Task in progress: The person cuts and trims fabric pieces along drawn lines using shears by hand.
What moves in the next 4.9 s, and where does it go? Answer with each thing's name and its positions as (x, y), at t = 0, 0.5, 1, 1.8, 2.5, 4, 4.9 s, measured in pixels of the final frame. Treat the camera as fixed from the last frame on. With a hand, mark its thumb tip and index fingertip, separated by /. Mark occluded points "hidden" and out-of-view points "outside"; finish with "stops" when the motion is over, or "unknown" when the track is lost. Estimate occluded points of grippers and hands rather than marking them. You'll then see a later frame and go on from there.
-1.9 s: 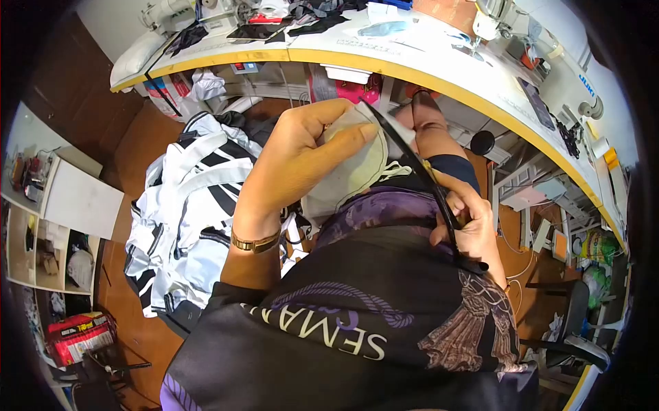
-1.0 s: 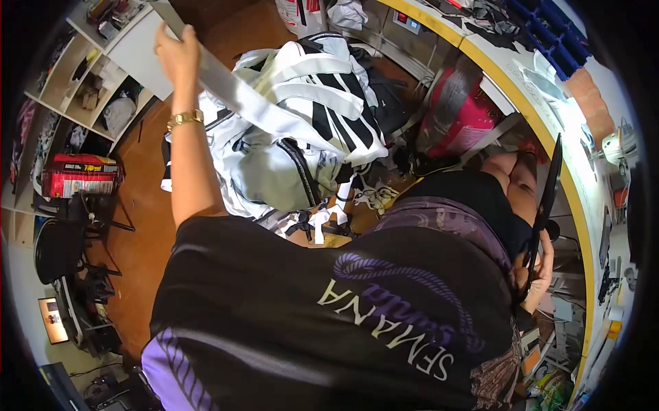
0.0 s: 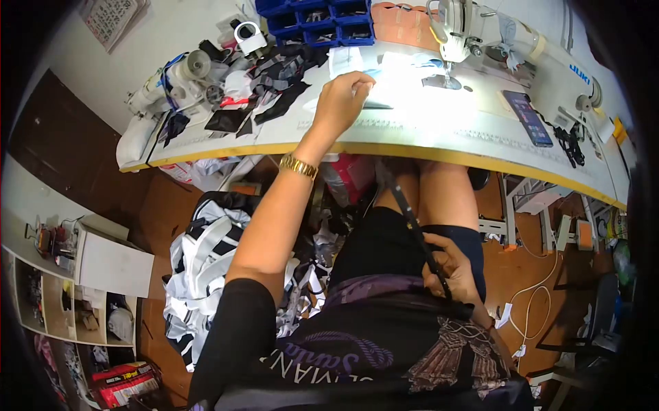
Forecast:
large black shears: (412, 224) (413, 195) (407, 192) (417, 120) (388, 143) (437, 178) (494, 227)
white-grey fabric strip with dark outline: (355, 82) (357, 76) (352, 118) (344, 117) (335, 144) (401, 241) (410, 269)
pale grey fabric strip: (396, 67) (396, 67) (396, 67) (380, 79) (379, 99) stops
left hand: (368, 84)/(368, 83) (352, 48)/(351, 45) (329, 160)/(318, 142) (336, 119)/(330, 112) (330, 152)/(327, 142) (379, 254)/(380, 233) (441, 301)/(448, 284)
right hand: (423, 284)/(423, 236) (430, 244)/(424, 209) (426, 239)/(418, 203) (450, 123)/(433, 137) (417, 135)/(406, 154) (412, 228)/(423, 200) (444, 267)/(463, 236)

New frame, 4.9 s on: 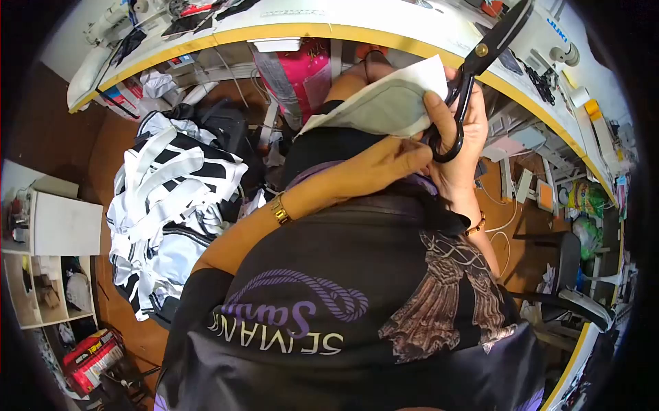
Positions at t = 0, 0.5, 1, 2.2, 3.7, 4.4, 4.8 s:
large black shears: (479, 54) (494, 71) (538, 75) (443, 55) (388, 110) (387, 105) (397, 105)
white-grey fabric strip with dark outline: (386, 105) (400, 117) (429, 113) (388, 136) (257, 23) (283, 26) (294, 29)
left hand: (424, 160)/(426, 156) (396, 147)/(397, 163) (399, 141)/(394, 92) (400, 126)/(426, 119) (200, 29)/outside (240, 23)/outside (285, 26)/(294, 8)
right hand: (430, 94)/(444, 72) (447, 107)/(460, 85) (500, 97)/(501, 76) (412, 106)/(421, 75) (414, 199)/(404, 126) (393, 198)/(399, 118) (399, 195)/(399, 120)

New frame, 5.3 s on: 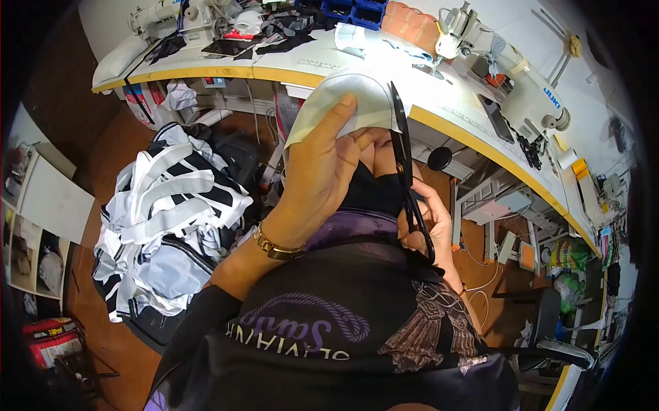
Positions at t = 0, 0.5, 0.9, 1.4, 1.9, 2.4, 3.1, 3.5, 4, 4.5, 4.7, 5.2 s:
large black shears: (404, 166) (402, 169) (405, 169) (410, 171) (403, 169) (406, 172) (400, 173) (395, 172) stops
white-grey fabric strip with dark outline: (350, 103) (345, 105) (350, 112) (354, 118) (344, 116) (349, 117) (339, 114) (326, 110) (325, 112) (317, 108) stops
left hand: (348, 99)/(357, 82) (348, 101)/(355, 82) (353, 107)/(364, 92) (363, 115)/(371, 99) (353, 110)/(361, 92) (355, 114)/(361, 97) (345, 110)/(349, 85) (334, 97)/(345, 70) (339, 103)/(350, 70) (328, 96)/(337, 62) (330, 95)/(339, 62) (332, 97)/(343, 63)
right hand: (397, 240)/(406, 180) (393, 238)/(404, 180) (398, 238)/(404, 179) (400, 233)/(406, 179) (396, 236)/(405, 179) (401, 243)/(404, 179) (390, 244)/(401, 181) (385, 246)/(397, 183) (388, 249)/(399, 182) stops

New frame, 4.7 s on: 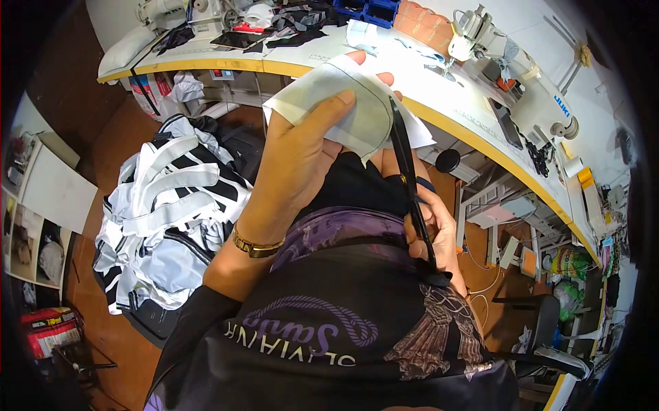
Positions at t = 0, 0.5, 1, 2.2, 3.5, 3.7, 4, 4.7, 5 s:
large black shears: (408, 179) (407, 179) (408, 178) (394, 178) (391, 177) (396, 179) stops
white-grey fabric strip with dark outline: (336, 105) (339, 106) (339, 109) (318, 113) (315, 115) (325, 118) (326, 121) (328, 120) (340, 131)
left hand: (349, 93)/(359, 59) (352, 95)/(363, 60) (350, 97)/(361, 62) (333, 104)/(350, 72) (331, 103)/(347, 71) (340, 108)/(354, 77) (339, 107)/(354, 78) (335, 104)/(348, 75) (348, 118)/(360, 89)
right hand: (399, 255)/(410, 185) (401, 252)/(410, 184) (394, 253)/(408, 185) (396, 256)/(404, 191) (392, 254)/(402, 189) (404, 260)/(404, 189) (389, 251)/(403, 189) stops

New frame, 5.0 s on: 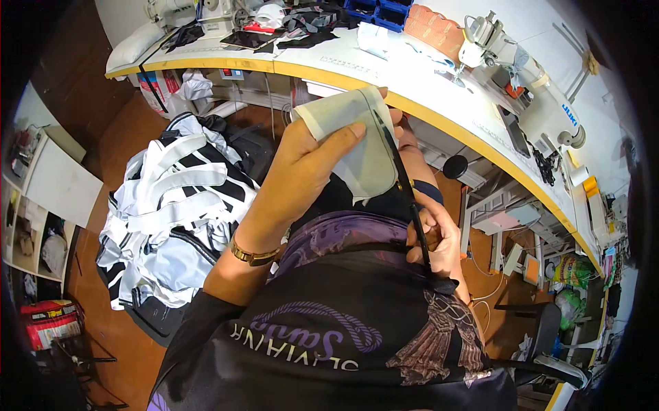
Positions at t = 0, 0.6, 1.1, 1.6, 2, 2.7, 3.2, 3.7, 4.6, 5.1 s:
white-grey fabric strip with dark outline: (354, 138) (350, 130) (360, 141) (358, 136) (357, 138) (359, 131) (359, 133) (358, 134) (364, 131) (351, 123)
left hand: (363, 126)/(375, 96) (351, 107)/(365, 79) (364, 128)/(377, 98) (348, 111)/(369, 92) (351, 114)/(370, 94) (351, 97)/(373, 84) unknown

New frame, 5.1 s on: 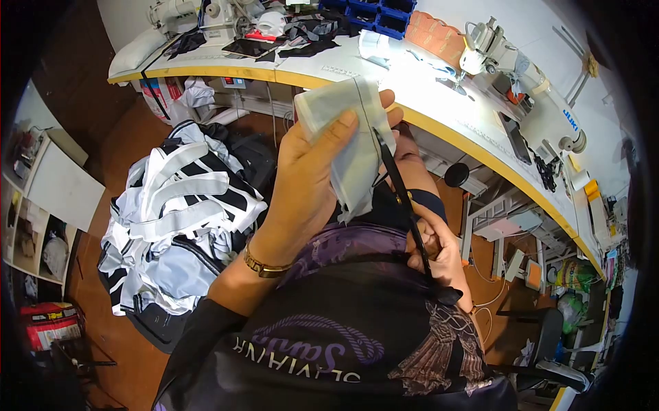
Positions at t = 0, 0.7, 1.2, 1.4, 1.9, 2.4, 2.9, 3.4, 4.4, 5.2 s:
large black shears: (403, 197) (407, 195) (408, 194) (411, 194) (411, 193) (410, 193) (403, 192) (409, 194) (412, 196) (382, 215)
white-grey fabric strip with dark outline: (352, 139) (360, 144) (367, 142) (374, 146) (365, 140) (365, 141) (363, 143) (369, 167) (348, 168) (290, 189)
left hand: (350, 108)/(370, 88) (360, 112)/(380, 96) (367, 121)/(384, 100) (375, 129)/(391, 105) (361, 108)/(380, 87) (365, 115)/(391, 99) (364, 111)/(376, 92) (371, 152)/(379, 138) (343, 106)/(363, 83) (257, 109)/(297, 75)
right hand: (401, 263)/(413, 204) (396, 268)/(412, 204) (397, 259)/(412, 203) (400, 257)/(415, 201) (398, 261)/(415, 201) (397, 257)/(414, 200) (396, 255)/(414, 201) (404, 251)/(422, 204) (419, 259)/(431, 206) (399, 281)/(409, 218)

